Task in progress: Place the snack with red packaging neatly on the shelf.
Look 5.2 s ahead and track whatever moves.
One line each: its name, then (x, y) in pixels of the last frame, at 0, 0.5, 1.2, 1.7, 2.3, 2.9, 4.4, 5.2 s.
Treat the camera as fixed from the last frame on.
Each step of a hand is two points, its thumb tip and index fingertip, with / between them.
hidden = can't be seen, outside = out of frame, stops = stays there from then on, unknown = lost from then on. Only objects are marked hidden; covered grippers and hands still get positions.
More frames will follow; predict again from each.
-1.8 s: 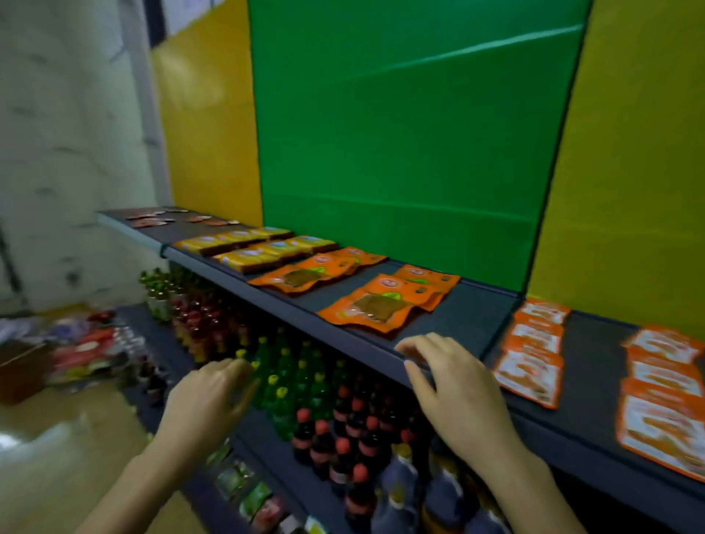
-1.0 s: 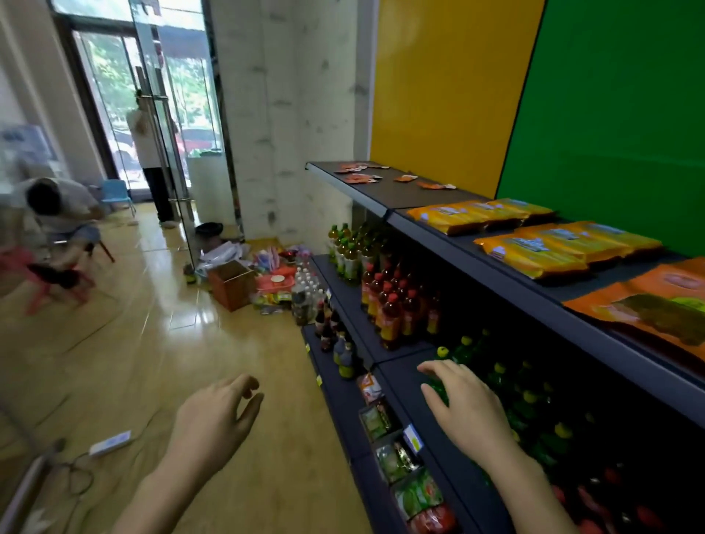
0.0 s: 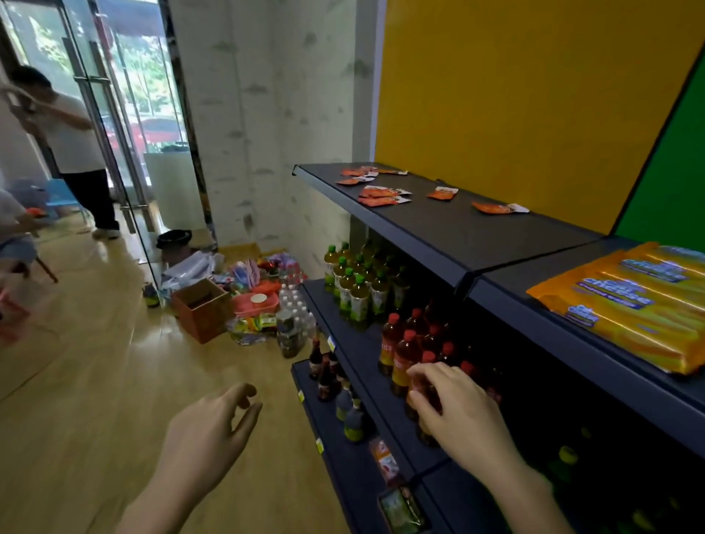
red and white snack packet: (380, 201) (380, 201) (381, 202) (408, 210) (399, 193) (404, 194) (388, 194) outside
red and white snack packet: (384, 193) (384, 193) (384, 193) (384, 193) (381, 195) (388, 196) (371, 192) (363, 533)
red and white snack packet: (370, 193) (370, 193) (370, 193) (370, 193) (370, 193) (370, 193) (373, 190) (366, 494)
red and white snack packet: (355, 181) (355, 181) (355, 181) (356, 179) (347, 157) (352, 173) (367, 148) (432, 323)
red and white snack packet: (358, 173) (358, 173) (358, 173) (358, 173) (358, 173) (360, 175) (363, 159) (424, 341)
left hand: (270, 392)/(268, 378) (248, 262)/(248, 258) (307, 186)/(306, 190) (361, 179)/(345, 181) (349, 157)/(349, 154) (363, 168)/(363, 165) (371, 144)/(372, 140) (435, 319)/(451, 322)
right hand: (407, 380)/(400, 361) (340, 239)/(340, 233) (372, 186)/(393, 187) (391, 195)/(416, 191) (386, 179)/(405, 181) (387, 185)/(403, 188) (375, 184)/(389, 175) (375, 477)/(393, 502)

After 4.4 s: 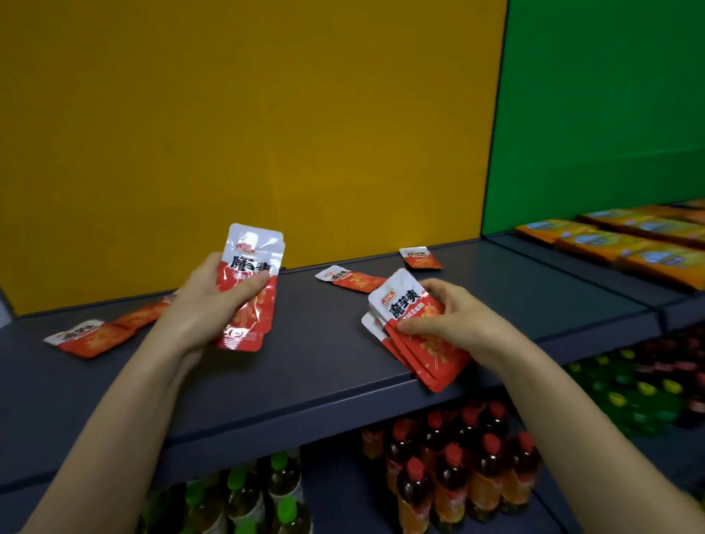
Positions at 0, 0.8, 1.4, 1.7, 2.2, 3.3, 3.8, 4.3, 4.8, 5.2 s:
red and white snack packet: (416, 323) outside outside outside outside outside outside outside outside outside
red and white snack packet: (412, 341) outside outside outside outside outside outside outside outside outside
red and white snack packet: (388, 339) outside outside outside outside outside outside outside outside outside
red and white snack packet: (249, 281) outside outside outside outside outside outside outside outside outside
red and white snack packet: (251, 306) outside outside outside outside outside hidden hidden hidden hidden
left hand: (267, 266)/(259, 256) outside outside outside outside outside outside outside outside outside
right hand: (393, 325)/(396, 294) outside outside outside outside outside outside outside outside outside

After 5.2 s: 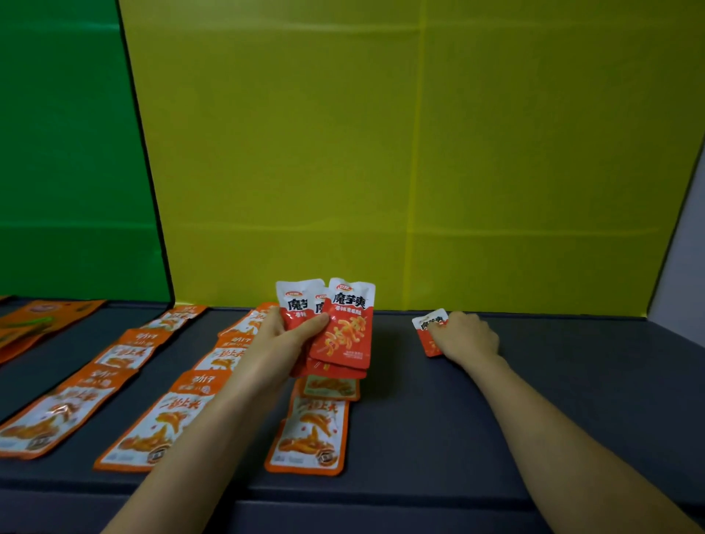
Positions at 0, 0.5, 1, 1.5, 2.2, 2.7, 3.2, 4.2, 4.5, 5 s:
red and white snack packet: (345, 324) (374, 325) (419, 331) (448, 361) stops
red and white snack packet: (321, 333) (351, 337) (399, 344) (376, 329) (421, 364) (463, 427) stops
red and white snack packet: (298, 319) (327, 318) (374, 321) (346, 306) (377, 339) (361, 325) (515, 347) (518, 328) (517, 332) hidden
red and white snack packet: hidden hidden hidden hidden hidden hidden (481, 330) (553, 376) (560, 376) hidden
left hand: (331, 314)/(323, 305) (359, 311)/(346, 300) (404, 316)/(387, 304) (371, 300)/(365, 297) (393, 322)/(394, 323) (361, 312)/(365, 319) (507, 333)/(498, 329) (562, 365)/(515, 373) (561, 361)/(523, 380) (403, 378)/(373, 381)
right hand: (435, 317)/(450, 323) (416, 283)/(411, 328) (455, 296)/(454, 328) (452, 333)/(458, 351) (429, 334)/(459, 370) (464, 393)/(499, 421) (514, 322)/(540, 354) (528, 313)/(531, 333) (530, 317)/(537, 327) (530, 335)/(512, 311)

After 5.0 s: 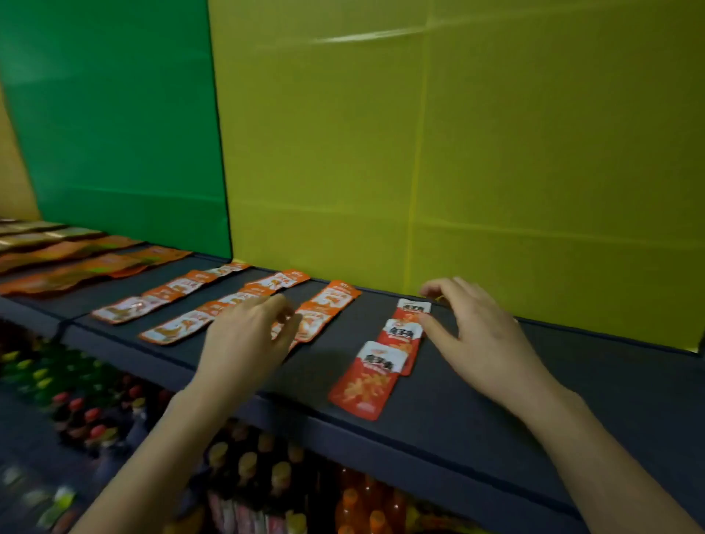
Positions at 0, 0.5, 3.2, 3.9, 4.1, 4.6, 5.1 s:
left hand: (303, 319)/(292, 320) outside outside outside outside outside outside
right hand: (416, 307)/(415, 287) (19, 429)/(23, 408) outside outside outside outside outside

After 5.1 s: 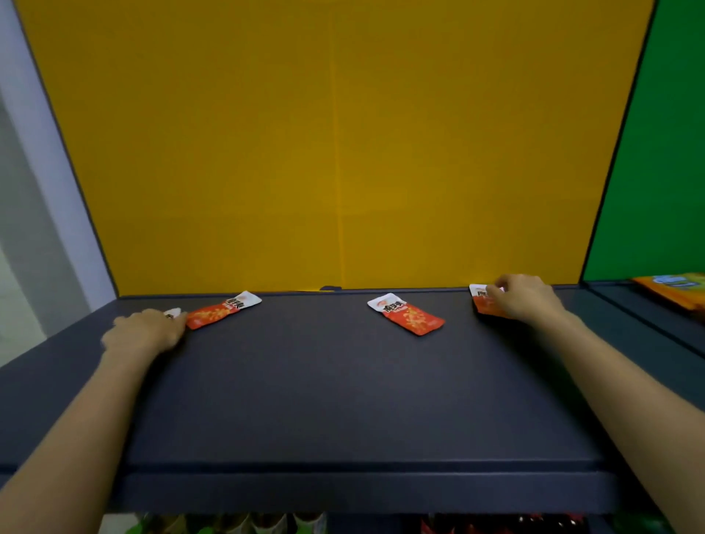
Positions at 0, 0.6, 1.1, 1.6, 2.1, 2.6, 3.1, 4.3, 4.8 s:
red and white snack packet: (489, 301) (489, 297) (407, 308) (459, 320) outside hidden hidden hidden hidden
red and white snack packet: (405, 314) (405, 314) (391, 310) (439, 324) outside hidden hidden hidden hidden
red and white snack packet: (167, 320) (166, 290) (233, 313) (257, 280) (632, 337) outside outside outside outside
red and white snack packet: (221, 309) (221, 309) (247, 308) (252, 270) hidden hidden hidden hidden hidden
left hand: (187, 311)/(146, 318) (182, 283)/(158, 283) (253, 307)/(224, 311) (269, 275)/(253, 264) (670, 320)/(657, 303) outside outside unknown
right hand: (489, 286)/(495, 287) (468, 295)/(488, 295) (387, 307)/(399, 293) (434, 315)/(447, 301) outside unknown

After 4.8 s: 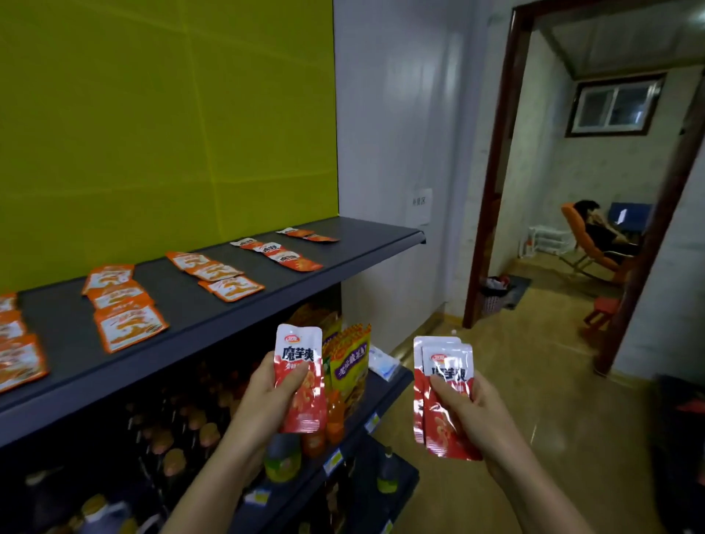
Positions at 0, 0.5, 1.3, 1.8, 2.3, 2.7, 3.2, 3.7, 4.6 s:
red and white snack packet: (451, 400) (437, 317) (363, 227) (342, 242) stops
red and white snack packet: (423, 388) (416, 315) (334, 235) (309, 227) (337, 209) (332, 212) (328, 222) stops
red and white snack packet: (300, 378) (356, 329) (318, 239) (293, 230) (324, 212) (320, 210) (330, 216) (364, 214) (342, 228)
red and white snack packet: hidden hidden hidden hidden hidden hidden (322, 208) (361, 227) (374, 235)
left hand: (306, 365)/(308, 355) (359, 318)/(357, 310) (330, 231)/(318, 226) (305, 221)/(293, 219) (329, 205)/(327, 203) (313, 204)/(320, 203) (329, 206)/(325, 207) (363, 213)/(359, 218) (374, 221)/(367, 231)
right hand: (431, 379)/(429, 376) (421, 309)/(420, 311) (346, 222)/(342, 219) (332, 238)/(337, 236) (337, 205)/(341, 211) (330, 209)/(337, 210) (330, 206)/(332, 217) (361, 204)/(361, 208) (340, 218)/(340, 224)

